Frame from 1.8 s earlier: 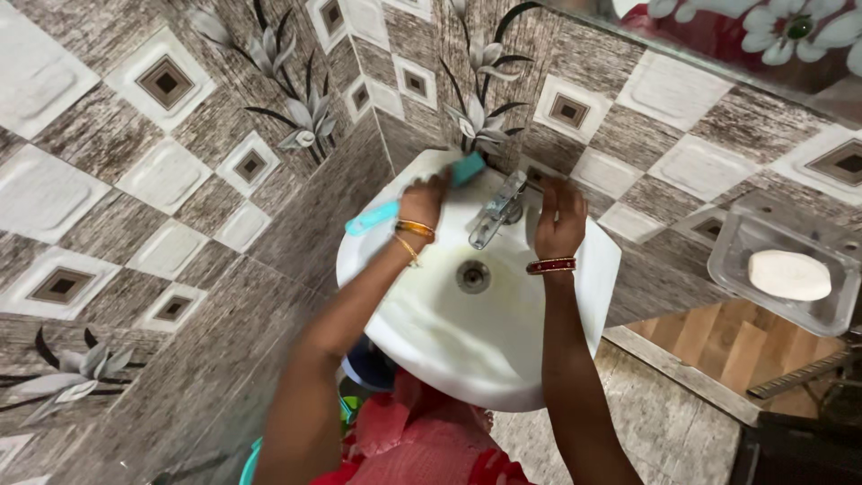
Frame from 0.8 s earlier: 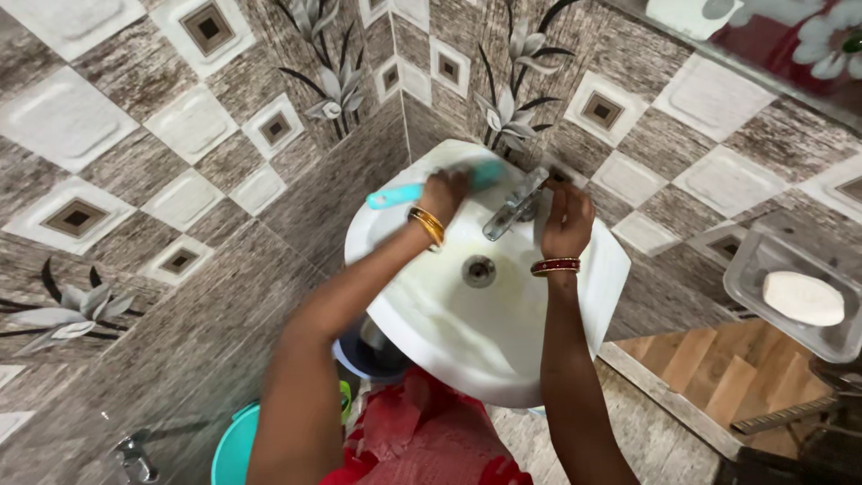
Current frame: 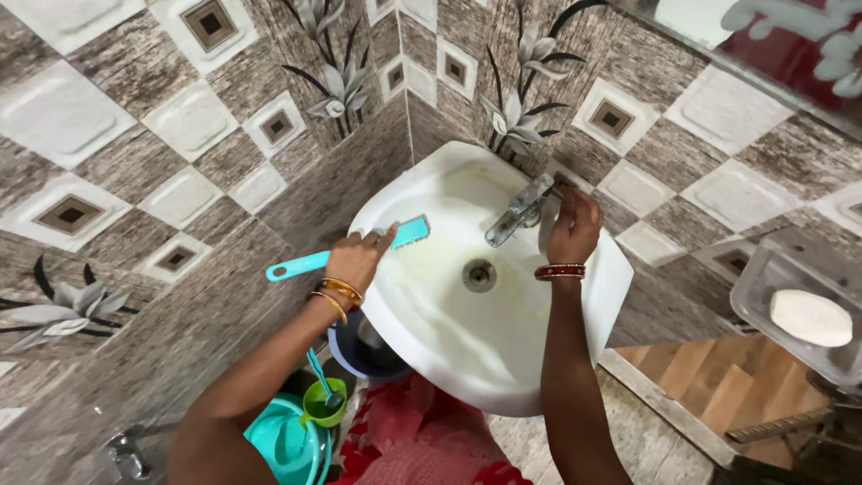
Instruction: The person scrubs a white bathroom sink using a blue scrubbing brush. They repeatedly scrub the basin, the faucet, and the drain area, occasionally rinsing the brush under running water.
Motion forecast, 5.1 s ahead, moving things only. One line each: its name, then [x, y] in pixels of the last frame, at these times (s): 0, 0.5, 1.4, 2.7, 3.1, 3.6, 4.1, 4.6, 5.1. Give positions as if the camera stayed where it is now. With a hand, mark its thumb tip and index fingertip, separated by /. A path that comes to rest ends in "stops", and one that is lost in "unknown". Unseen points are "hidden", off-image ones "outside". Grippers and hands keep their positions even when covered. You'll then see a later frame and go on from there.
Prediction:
turquoise scrubbing brush: [350, 252] [406, 236] [415, 247] [406, 168] [369, 185] [367, 209] [384, 201] [459, 312] [437, 298]
left hand: [372, 249]/[394, 223] [402, 212]/[418, 205] [374, 282]/[325, 253] [368, 284]/[313, 250] [363, 276]/[308, 250] [238, 280]/[224, 256] [262, 274]/[265, 246] [294, 257]/[315, 231] [364, 222]/[368, 205]
right hand: [570, 199]/[564, 191] [562, 213]/[549, 217] [423, 251]/[404, 225] [407, 165]/[410, 162] [369, 187]/[366, 183] [372, 212]/[357, 212] [381, 206]/[365, 200] [475, 335]/[465, 308] [405, 279]/[421, 261]

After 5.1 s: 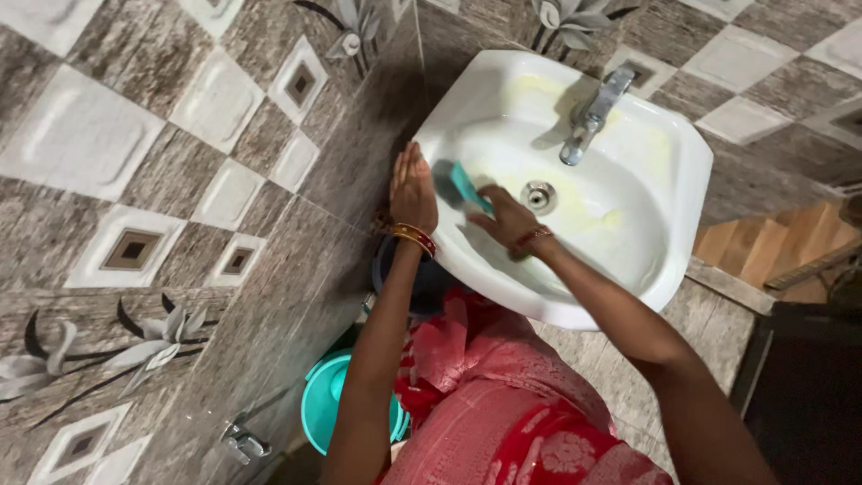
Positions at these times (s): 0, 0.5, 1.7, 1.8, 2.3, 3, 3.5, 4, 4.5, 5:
turquoise scrubbing brush: [508, 228] [534, 221] [593, 244] [613, 230] [677, 247] [640, 289] [582, 329] [648, 405] [691, 415] [763, 338]
left hand: [421, 163]/[413, 143] [402, 162]/[389, 142] [432, 171]/[408, 139] [432, 173]/[410, 140] [429, 177]/[412, 143] [431, 180]/[408, 143] [434, 182]/[419, 142] [507, 267]/[512, 247] [634, 343]/[646, 301] [574, 298]/[558, 279]
right hand: [472, 215]/[481, 192] [482, 244]/[463, 217] [521, 264]/[509, 238] [534, 244]/[531, 220] [589, 290]/[580, 270] [551, 297]/[515, 293] [507, 310]/[500, 276] [602, 346]/[626, 333] [637, 361]/[663, 343] [686, 284]/[706, 260]

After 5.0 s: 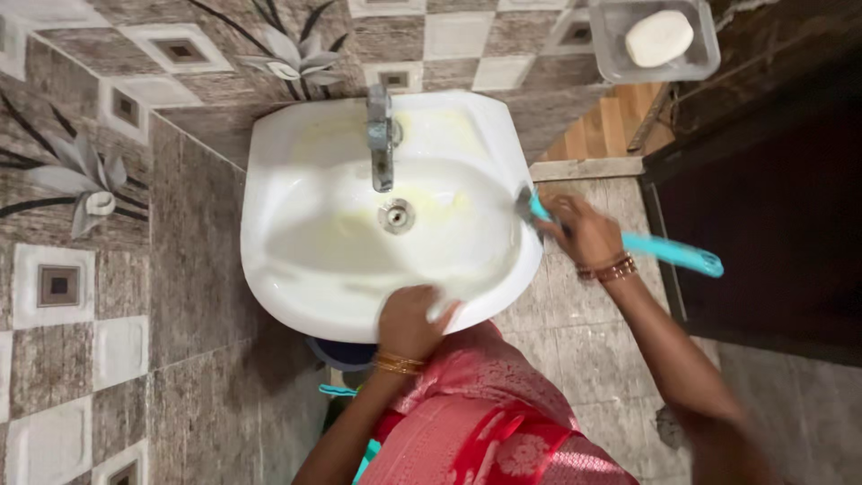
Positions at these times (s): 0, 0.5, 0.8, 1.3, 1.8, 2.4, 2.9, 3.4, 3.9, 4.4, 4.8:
turquoise scrubbing brush: [617, 240] [538, 159] [592, 235] [436, 282] [405, 282] [407, 254] [371, 271] [344, 240] [379, 220] [379, 228] [465, 232]
left hand: [456, 303]/[437, 292] [274, 241]/[235, 202] [272, 238]/[229, 194] [276, 239]/[238, 195] [273, 240]/[235, 199] [254, 221]/[241, 202] [229, 220]/[242, 202] [238, 221]/[241, 203] [260, 223]/[235, 205] [267, 229]/[236, 206] [268, 227]/[237, 205]
right hand: [539, 228]/[541, 199] [463, 149]/[463, 128] [504, 243]/[495, 222] [370, 301]/[361, 281] [341, 305]/[333, 282] [348, 262]/[336, 236] [314, 286]/[296, 256] [293, 249]/[278, 228] [338, 214]/[310, 196] [340, 220]/[319, 211] [425, 216]/[410, 189]

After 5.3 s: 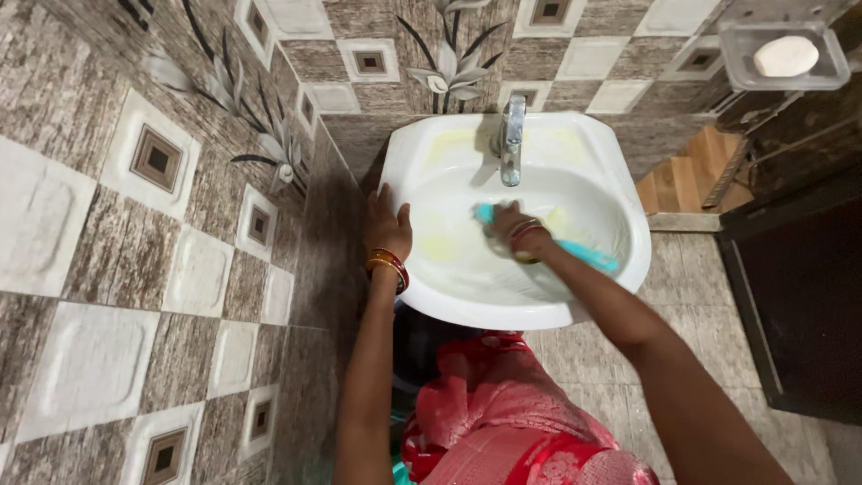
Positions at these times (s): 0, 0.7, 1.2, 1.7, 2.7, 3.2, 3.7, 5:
turquoise scrubbing brush: [545, 240] [593, 245] [636, 235] [617, 236] [493, 243] [501, 251] [521, 205] [520, 207]
left hand: [406, 206]/[383, 184] [407, 208]/[384, 185] [410, 211]/[389, 189] [414, 213]/[391, 190] [381, 201]/[383, 187] [373, 203]/[382, 190] [391, 210]/[381, 194] [403, 216]/[379, 195]
right hand: [496, 232]/[499, 212] [553, 230]/[541, 201] [583, 259]/[586, 240] [549, 252]/[550, 239] [454, 268]/[435, 248] [456, 278]/[439, 254] [470, 196]/[458, 181] [473, 200]/[460, 183]

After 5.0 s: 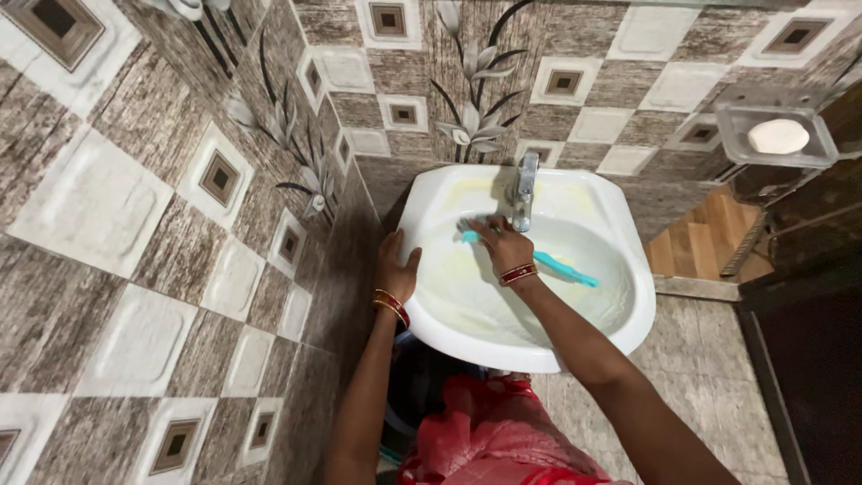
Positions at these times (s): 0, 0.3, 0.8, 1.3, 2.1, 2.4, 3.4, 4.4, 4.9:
turquoise scrubbing brush: [529, 255] [536, 254] [551, 260] [572, 269] [604, 270] [618, 251] [634, 284] [595, 292] [582, 310]
right hand: [485, 243]/[474, 226] [492, 241]/[485, 223] [507, 244]/[498, 227] [529, 254]/[518, 243] [562, 262]/[552, 253] [568, 246]/[550, 229] [607, 311]/[580, 283] [538, 296]/[529, 271] [520, 316]/[515, 298]

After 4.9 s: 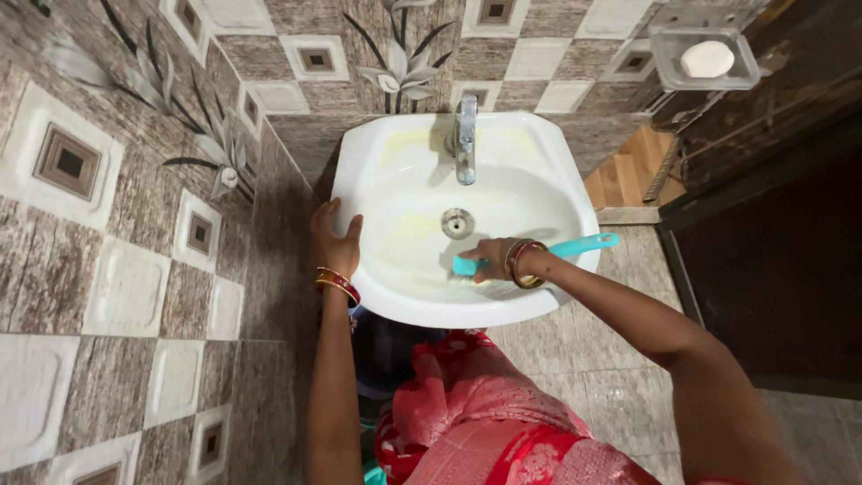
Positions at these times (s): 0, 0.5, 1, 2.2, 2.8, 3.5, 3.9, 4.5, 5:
turquoise scrubbing brush: [536, 255] [574, 227] [522, 241] [485, 224] [448, 250] [486, 231] [532, 224] [557, 254] [592, 223]
left hand: [359, 216]/[337, 199] [361, 219]/[339, 202] [361, 218]/[337, 201] [332, 210]/[334, 198] [331, 211]/[333, 201] [334, 212]/[335, 202] [342, 215]/[338, 205] [350, 216]/[337, 206] [354, 215]/[340, 207]
right hand: [477, 271]/[469, 254] [509, 250]/[519, 242] [461, 247]/[473, 240] [423, 215]/[430, 205] [396, 261]/[390, 239] [428, 229]/[428, 211] [486, 238]/[482, 215] [492, 291]/[484, 272] [565, 255]/[536, 252]

